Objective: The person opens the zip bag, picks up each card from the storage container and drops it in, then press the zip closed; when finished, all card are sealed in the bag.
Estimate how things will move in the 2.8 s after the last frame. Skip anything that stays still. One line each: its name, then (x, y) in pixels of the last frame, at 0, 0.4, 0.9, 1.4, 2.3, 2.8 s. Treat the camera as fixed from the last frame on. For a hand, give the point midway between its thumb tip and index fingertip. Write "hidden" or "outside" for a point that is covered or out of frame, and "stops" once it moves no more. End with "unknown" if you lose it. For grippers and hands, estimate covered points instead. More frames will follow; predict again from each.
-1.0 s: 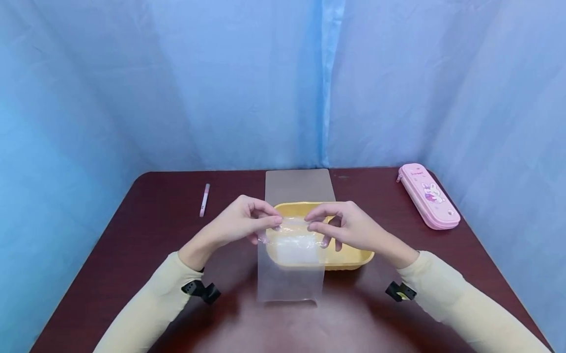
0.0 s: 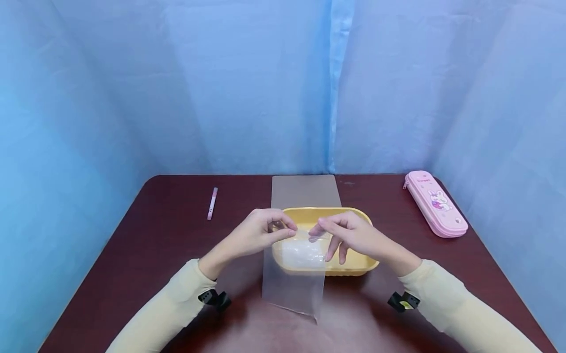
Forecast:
clear plastic zip bag: (295, 271) (290, 273) (289, 268) (290, 258) (295, 253) (297, 243)
right hand: (318, 230) (315, 235) (314, 246) (316, 233) (314, 227) (326, 220)

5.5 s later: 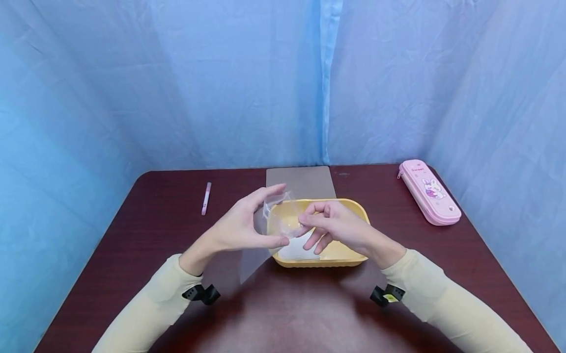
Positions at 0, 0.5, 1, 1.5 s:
left hand: (290, 214) (290, 223) (283, 218) (278, 215)

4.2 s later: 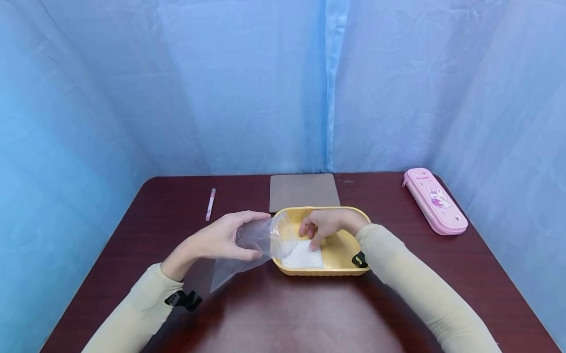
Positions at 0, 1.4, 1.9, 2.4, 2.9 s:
white card: (302, 255) (300, 253) (300, 253) (304, 249) (309, 242)
right hand: (311, 242) (312, 244) (315, 243) (316, 236) (318, 229)

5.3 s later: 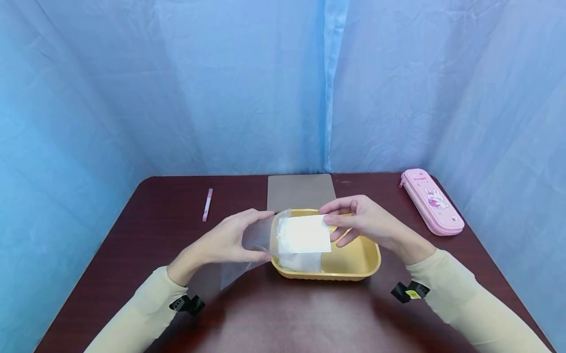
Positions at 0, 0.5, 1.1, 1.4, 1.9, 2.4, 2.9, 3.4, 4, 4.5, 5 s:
white card: (304, 234) (297, 233) (287, 236) (283, 237) (275, 236) (266, 239) (263, 239) (261, 242) stops
right hand: (326, 219) (319, 216) (312, 219) (308, 220) (305, 216) (307, 220) (313, 212) (307, 225) (305, 228) (306, 237) (310, 243)

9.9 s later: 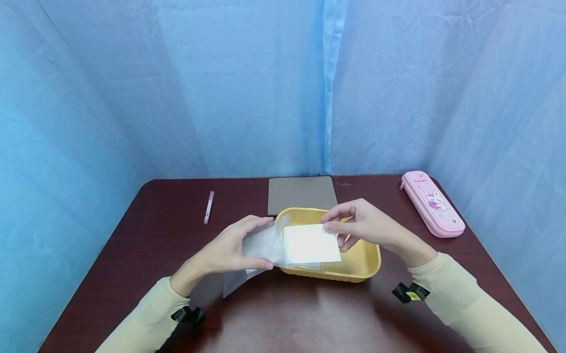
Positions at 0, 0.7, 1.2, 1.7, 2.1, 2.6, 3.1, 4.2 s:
white card: (260, 249) (260, 252) (259, 252) (256, 253) (254, 254) (253, 254) (252, 254) (250, 262)
white card: (311, 243) (309, 243) (303, 244) (295, 242) (293, 245) (292, 245) (291, 242) (277, 245)
right hand: (327, 228) (326, 225) (318, 225) (309, 222) (308, 226) (309, 230) (312, 230) (301, 238)

